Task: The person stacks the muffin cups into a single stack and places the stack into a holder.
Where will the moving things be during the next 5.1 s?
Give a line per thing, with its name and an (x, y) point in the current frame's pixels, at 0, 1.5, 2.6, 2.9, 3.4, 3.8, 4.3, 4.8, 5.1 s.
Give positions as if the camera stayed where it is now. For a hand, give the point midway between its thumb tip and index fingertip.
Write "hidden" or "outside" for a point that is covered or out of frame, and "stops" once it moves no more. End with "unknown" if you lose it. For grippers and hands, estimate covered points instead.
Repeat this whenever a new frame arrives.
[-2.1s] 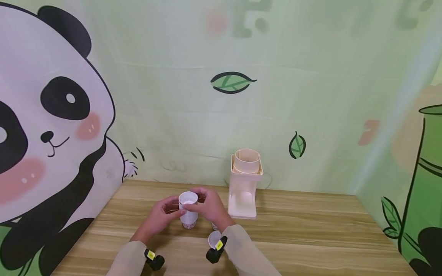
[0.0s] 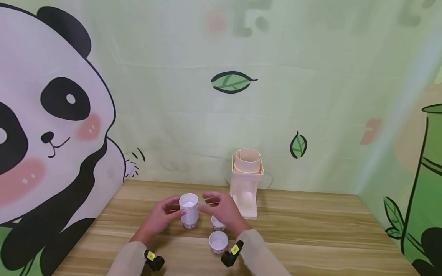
white muffin cup: (218, 242) (218, 242) (218, 243) (218, 243) (219, 244) (219, 243) (217, 232) (212, 218) (207, 212)
right hand: (198, 195) (218, 229) (213, 234) (214, 234) (214, 234) (214, 234) (213, 222) (208, 211) (204, 205)

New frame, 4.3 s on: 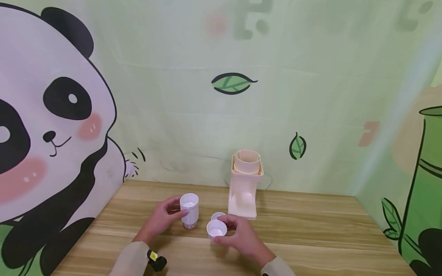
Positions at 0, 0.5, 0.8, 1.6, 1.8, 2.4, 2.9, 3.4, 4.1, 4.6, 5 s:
white muffin cup: (217, 232) (212, 218) (207, 212) (198, 198) (196, 196) (191, 193) (190, 195) (190, 200) stops
right hand: (213, 222) (208, 211) (204, 205) (196, 190) (194, 188) (189, 187) (187, 188) (187, 193) (188, 195) (189, 195) (193, 195)

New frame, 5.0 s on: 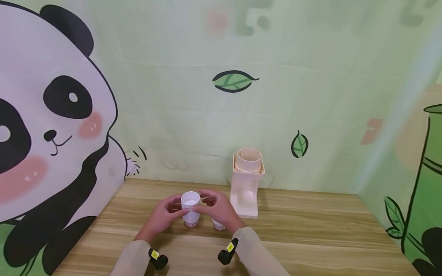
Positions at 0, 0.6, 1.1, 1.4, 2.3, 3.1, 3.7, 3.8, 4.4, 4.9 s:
white muffin cup: (219, 225) (219, 225) (219, 225) (219, 225) (221, 221) (221, 222) (219, 212) (219, 210) (209, 196) (198, 191)
right hand: (194, 194) (206, 199) (212, 209) (216, 210) (219, 212) (216, 213) (214, 203) (214, 201) (205, 187) (195, 183)

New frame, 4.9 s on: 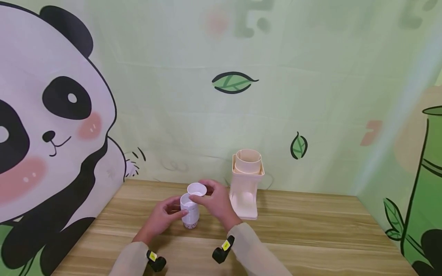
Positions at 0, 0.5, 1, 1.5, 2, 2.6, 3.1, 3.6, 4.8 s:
stack of white muffin cups: (190, 213) (190, 213) (190, 213) (190, 213) (190, 213) (190, 213) (190, 211) (190, 211) (206, 213)
white muffin cup: (197, 192) (190, 196) (190, 200) (190, 201) (190, 201) (191, 201) hidden hidden hidden
left hand: (188, 199) (188, 199) (188, 199) (188, 199) (188, 199) (188, 199) (188, 200) (188, 200) (203, 199)
right hand: (194, 184) (188, 188) (187, 193) (188, 194) (188, 195) (190, 194) (192, 198) (194, 200) (209, 200)

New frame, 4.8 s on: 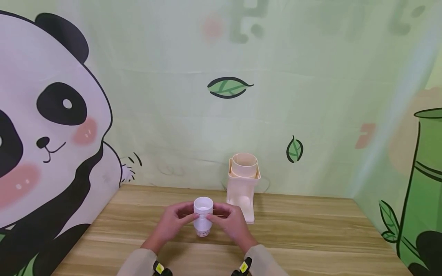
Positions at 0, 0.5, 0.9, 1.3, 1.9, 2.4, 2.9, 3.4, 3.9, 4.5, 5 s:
stack of white muffin cups: (203, 217) (213, 210) (221, 204) (227, 197) (236, 182) (241, 167) (245, 155) (248, 146) (247, 145) (247, 149) (247, 153)
left hand: (199, 204) (209, 197) (217, 192) (222, 185) (230, 170) (234, 157) (238, 144) (241, 136) (240, 135) (240, 139) (239, 144)
right hand: (206, 204) (215, 198) (223, 192) (228, 186) (238, 172) (242, 159) (247, 146) (250, 138) (249, 137) (247, 140) (247, 145)

